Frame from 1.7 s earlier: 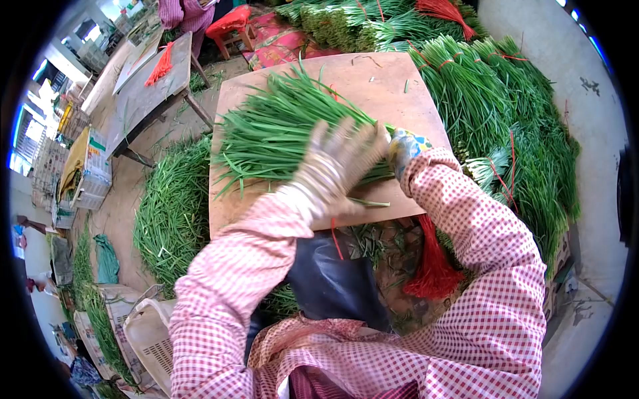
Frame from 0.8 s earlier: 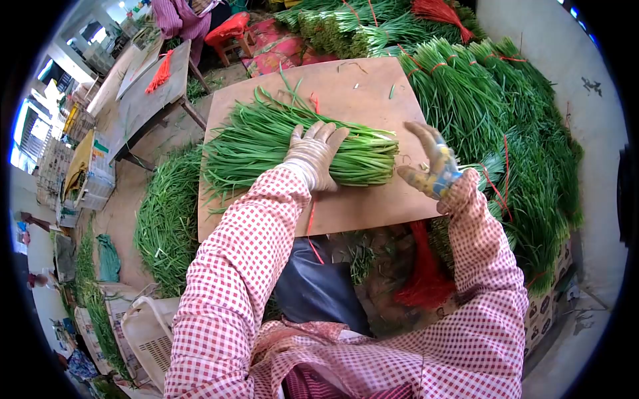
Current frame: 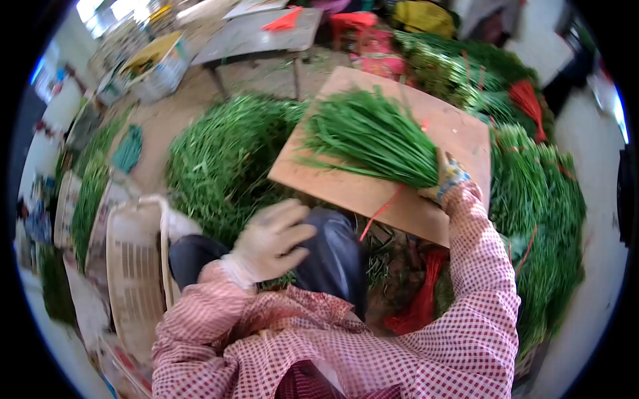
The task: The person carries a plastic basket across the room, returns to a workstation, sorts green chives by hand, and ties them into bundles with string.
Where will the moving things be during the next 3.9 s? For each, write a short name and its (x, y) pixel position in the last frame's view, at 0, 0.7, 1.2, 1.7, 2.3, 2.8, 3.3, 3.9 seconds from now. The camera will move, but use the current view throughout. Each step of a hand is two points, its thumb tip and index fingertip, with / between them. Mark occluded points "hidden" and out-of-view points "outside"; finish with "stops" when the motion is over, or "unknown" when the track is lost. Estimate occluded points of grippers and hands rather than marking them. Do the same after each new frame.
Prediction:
empty white plastic basket: (138, 274) (152, 282) (114, 271) (93, 264) hidden hidden hidden hidden
left hand: (299, 249)/(306, 230) (169, 362)/(167, 376) (166, 364)/(172, 371) (136, 367)/(145, 372) (50, 267)/(57, 275) (25, 225)/(28, 229) (24, 188)/(26, 188) (40, 145)/(43, 146)
right hand: (425, 193)/(440, 147) (385, 129)/(385, 88) (137, 204)/(141, 189) (140, 183)/(148, 175) (79, 48)/(92, 61) (150, 12)/(170, 12) (95, 30)/(116, 22) (98, 34)/(118, 26)

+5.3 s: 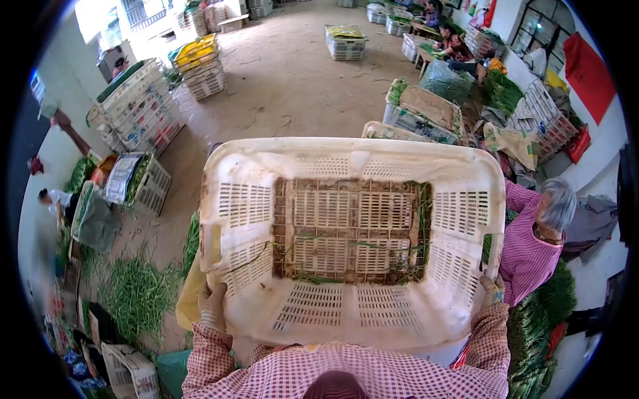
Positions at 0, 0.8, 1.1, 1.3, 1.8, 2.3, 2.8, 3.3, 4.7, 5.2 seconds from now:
empty white plastic basket: (351, 237) (335, 151) (331, 119) (319, 105) (282, 77) (267, 47) (238, 31) (226, 25) (205, 44) (205, 53)
left hand: (224, 284)/(219, 273) (231, 183)/(227, 182) (243, 152)/(238, 152) (241, 144)/(235, 146) (219, 107)/(215, 110) (228, 74)/(225, 79) (211, 54)/(207, 58) (210, 41)/(206, 45) (212, 32)/(209, 35) (203, 40)/(196, 43)
right hand: (483, 279)/(485, 272) (456, 181)/(459, 182) (444, 134)/(444, 134) (415, 101)/(418, 101) (359, 64)/(363, 65) (327, 27)/(329, 29) (291, 10)/(293, 12) (272, 4)/(272, 4) (216, 20)/(214, 21) (212, 31)/(206, 32)

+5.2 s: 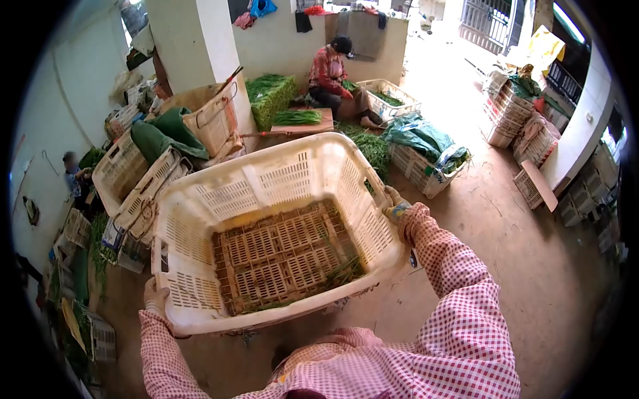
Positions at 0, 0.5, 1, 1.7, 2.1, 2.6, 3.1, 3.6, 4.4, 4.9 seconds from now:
empty white plastic basket: (285, 244) (281, 248) (285, 252) (284, 221) (284, 221) (284, 221) (284, 221) (284, 221) (284, 221) hidden
left hand: (166, 289)/(158, 276) (183, 294)/(174, 281) (189, 319)/(183, 313) outside outside outside outside outside unknown
right hand: (385, 209)/(384, 188) (389, 212)/(387, 195) (399, 221)/(396, 205) (246, 319)/(248, 311) (184, 320)/(188, 316) (128, 320)/(130, 319) (97, 330)/(99, 328) (78, 330)/(79, 330) (62, 321)/(64, 321) (55, 305)/(56, 305)

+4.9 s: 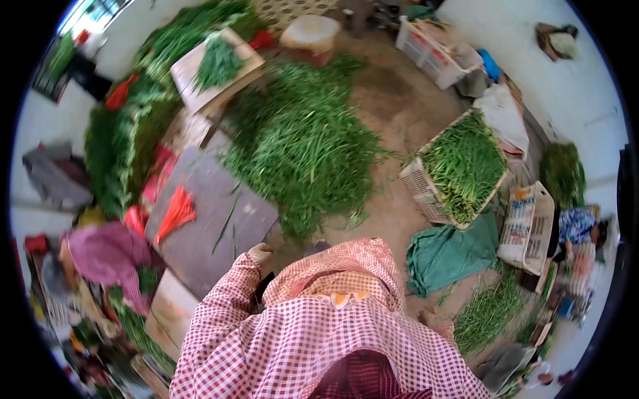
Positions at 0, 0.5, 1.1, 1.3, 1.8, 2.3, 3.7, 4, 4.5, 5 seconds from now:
plastic basket full of chives: (459, 168) (459, 168) (459, 168) (459, 168) (464, 163) (450, 177) (442, 138) (424, 121) (394, 96) (396, 101)
left hand: (270, 256)/(271, 251) (354, 135)/(349, 135) (358, 48)/(355, 51) (409, 50)/(406, 51) (464, 109)/(468, 111) (472, 104)/(472, 103) (465, 104)/(461, 101) (443, 79)/(441, 77) (416, 54)/(413, 55) (420, 56)/(419, 57)
right hand: (421, 321)/(423, 313) (467, 243)/(461, 240) (420, 140)/(415, 145) (413, 140)/(411, 143) (423, 148)/(422, 148) (423, 147)/(421, 149) (417, 144)/(414, 147) (389, 130)/(390, 132) (353, 89)/(355, 92) (362, 93)/(367, 93)

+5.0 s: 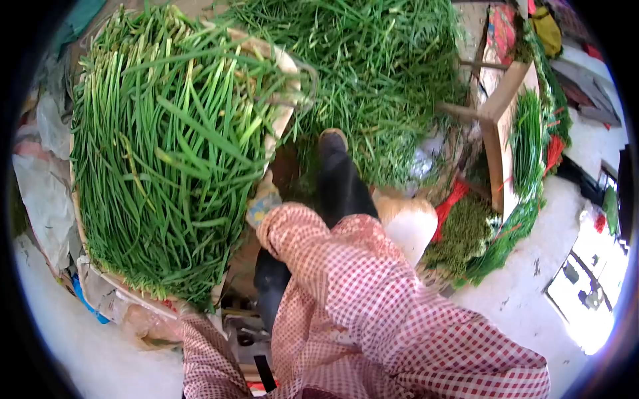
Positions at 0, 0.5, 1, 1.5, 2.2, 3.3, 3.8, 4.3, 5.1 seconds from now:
plastic basket full of chives: (180, 160) (202, 156) (201, 166) (177, 172) (173, 163) (177, 163) (194, 167) stops
left hand: (151, 295)/(157, 290) (219, 297)/(222, 292) (237, 306)/(237, 293) (225, 300)/(232, 287) (225, 292)/(230, 282) (238, 296)/(243, 289) (232, 293)/(239, 289) (225, 293)/(217, 294) (226, 189)/(178, 200)
right hand: (258, 173)/(247, 178) (285, 143)/(278, 148) (283, 141)/(278, 132) (480, 181)/(479, 173) (452, 184)/(451, 179) (492, 166)/(492, 158) (276, 103)/(273, 102) (312, 159)/(305, 141) (356, 46)/(354, 44)

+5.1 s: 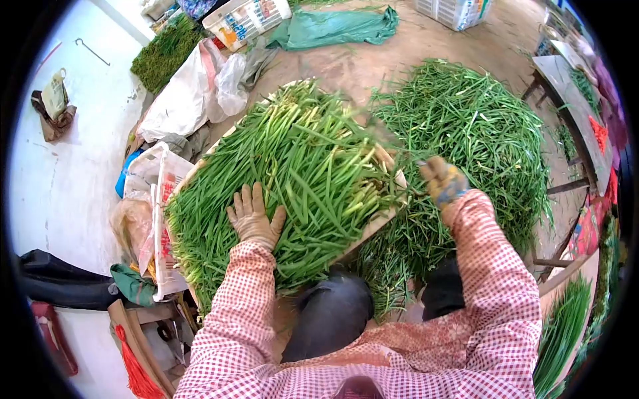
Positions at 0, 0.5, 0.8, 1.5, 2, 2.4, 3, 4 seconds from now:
handful of untrimmed chives: hidden hidden hidden (286, 152) (249, 151) (274, 158) (248, 155) (271, 215)
left hand: (283, 208)/(255, 183) (279, 210)/(255, 184) (248, 161)/(228, 133) (290, 159)/(270, 136) (254, 145)/(259, 132) (270, 161)/(253, 131) (249, 154)/(240, 132) (266, 242)/(249, 164)
right hand: (422, 171)/(425, 174) (418, 195)/(420, 195) (488, 208)/(485, 209) (389, 296)/(390, 282) (378, 293)/(379, 277) (363, 294)/(365, 277) (300, 186)/(320, 152) (292, 208)/(305, 179)

